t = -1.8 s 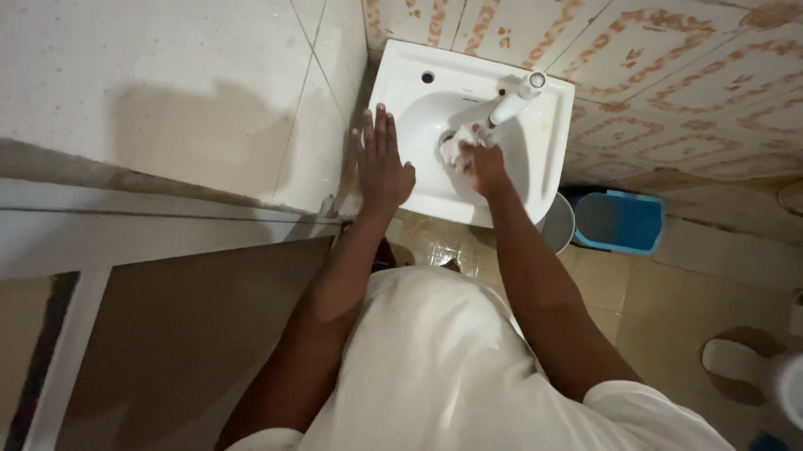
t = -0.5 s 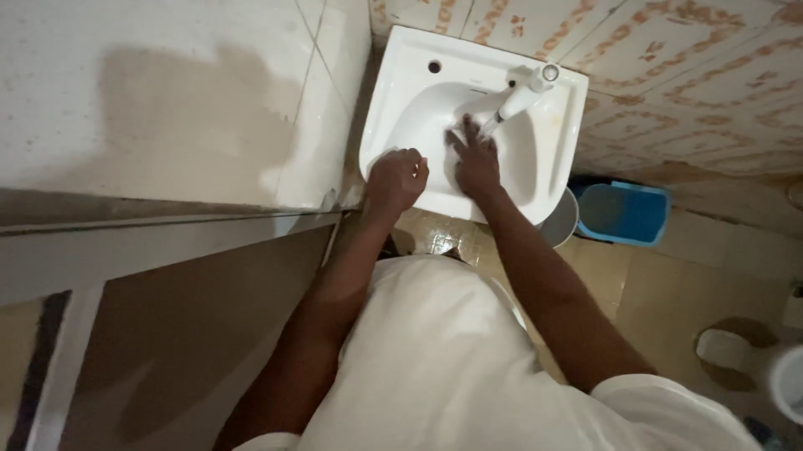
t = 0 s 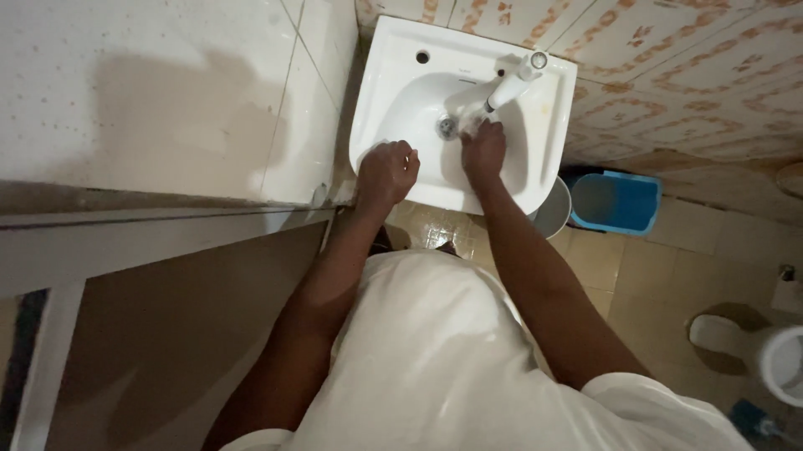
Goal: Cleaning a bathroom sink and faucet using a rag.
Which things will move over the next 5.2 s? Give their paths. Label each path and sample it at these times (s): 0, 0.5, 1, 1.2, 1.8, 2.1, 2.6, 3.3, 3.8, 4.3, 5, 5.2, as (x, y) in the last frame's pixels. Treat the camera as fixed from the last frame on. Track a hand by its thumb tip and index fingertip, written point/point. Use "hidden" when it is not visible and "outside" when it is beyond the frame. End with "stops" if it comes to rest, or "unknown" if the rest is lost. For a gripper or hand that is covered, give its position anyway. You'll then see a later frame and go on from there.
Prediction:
white rag: (472, 121) (432, 149) (480, 141) (478, 145) (468, 158) (471, 161) (478, 158) (473, 154) (463, 155) (453, 156) (488, 147) (498, 132)
white faucet knob with chrome ring: (538, 60) (538, 60) (538, 60) (538, 60) (538, 60) (532, 64) (519, 62) (529, 64) (529, 49) stops
left hand: (416, 153)/(406, 158) (416, 154)/(406, 160) (415, 154)/(405, 158) (415, 154)/(404, 161) (476, 109)/(474, 91) (543, 70)/(525, 53) (506, 74)/(520, 63) (513, 83)/(528, 83) (473, 169)/(466, 142) (429, 139)/(437, 135) (446, 155)/(447, 141) (423, 140)/(426, 129)
right hand: (461, 135)/(478, 123) (436, 162)/(442, 142) (476, 124)/(478, 128) (492, 116)/(489, 125) (467, 168)/(468, 148) (470, 169)/(472, 153) (482, 167)/(479, 150) (482, 151)/(490, 148) (470, 145)/(468, 139) (471, 166)/(467, 151) (532, 139)/(529, 137) (575, 121)/(574, 125)

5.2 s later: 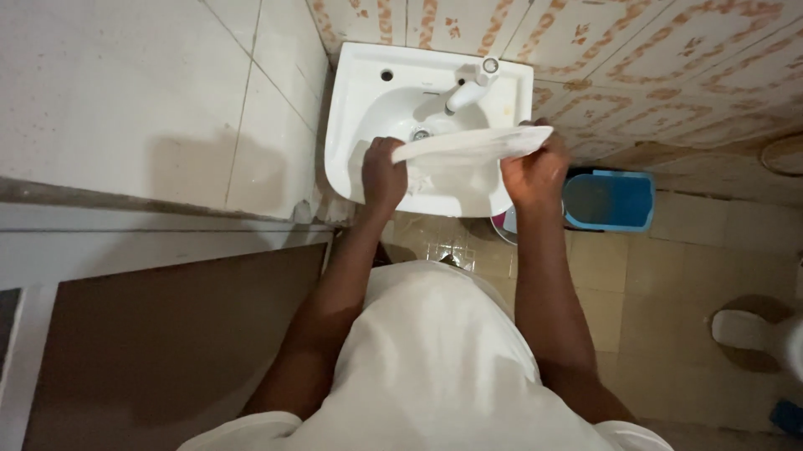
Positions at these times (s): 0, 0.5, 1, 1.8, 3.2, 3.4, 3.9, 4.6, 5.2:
white rag: (470, 145) (439, 198) (402, 190) (483, 185) (363, 186) (401, 197) (439, 200) (442, 197) (418, 179)
left hand: (400, 158)/(402, 148) (411, 171)/(407, 153) (386, 168)/(385, 167) (378, 162)/(375, 166) (336, 146)/(329, 121) (341, 144)/(330, 122) (336, 156)/(335, 114) (371, 165)/(365, 170) (384, 169)/(368, 168)
right hand: (542, 129)/(542, 133) (433, 195)/(433, 178) (398, 199)/(398, 183) (482, 183)/(480, 150) (376, 204)/(353, 180) (413, 213)/(397, 186) (437, 215)/(441, 184) (434, 182)/(446, 186) (415, 179)/(419, 174)

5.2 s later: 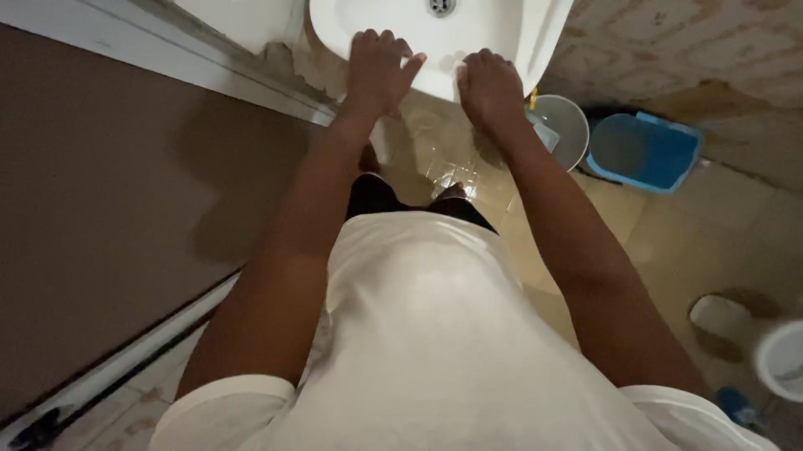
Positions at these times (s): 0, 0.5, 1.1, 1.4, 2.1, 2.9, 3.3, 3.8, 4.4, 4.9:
white rag: (460, 73) (441, 86) (441, 93) (501, 98) (464, 104) (446, 104) (448, 102) (461, 83) (446, 75) hidden
left hand: (422, 56)/(404, 56) (429, 70)/(401, 64) (423, 116)/(411, 70) (420, 123)/(411, 71) (425, 119)/(412, 68) (435, 110)/(422, 65) (429, 113)/(417, 66) (429, 105)/(414, 66) (415, 75)/(412, 54) (427, 106)/(434, 51)
right hand: (456, 70)/(462, 66) (448, 107)/(462, 74) (458, 101)/(463, 74) (489, 111)/(499, 87) (463, 124)/(476, 85) (468, 86)/(472, 87) (464, 76)/(470, 64) (473, 70)/(478, 57) (462, 56)/(466, 45) outside

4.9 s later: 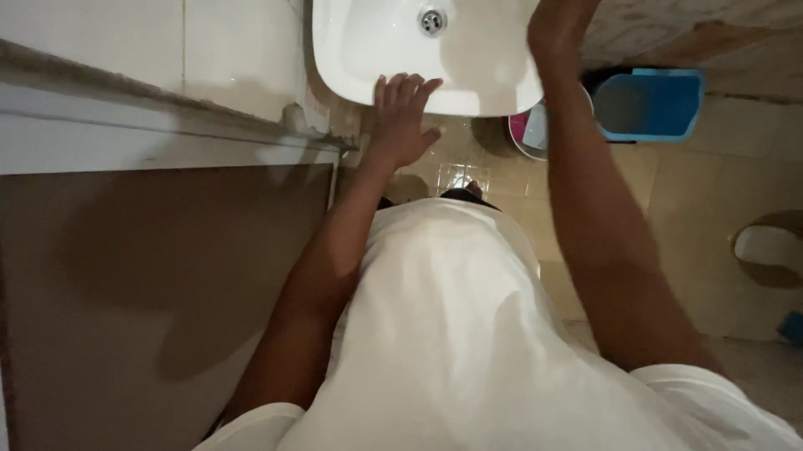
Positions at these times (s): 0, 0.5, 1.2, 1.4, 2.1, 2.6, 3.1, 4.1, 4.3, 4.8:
left hand: (439, 133)/(436, 80) (445, 131)/(442, 84) (431, 103)/(419, 103) (432, 100)/(421, 100) (423, 92)/(415, 95) (455, 29)/(462, 29) (488, 27)/(495, 24) (443, 37)/(459, 44) (462, 14)/(472, 20) (460, 3)/(469, 19)
right hand: outside outside outside outside (474, 9)/(465, 19) (466, 24)/(462, 12) (453, 40)/(455, 33) (448, 38)/(452, 54) outside outside

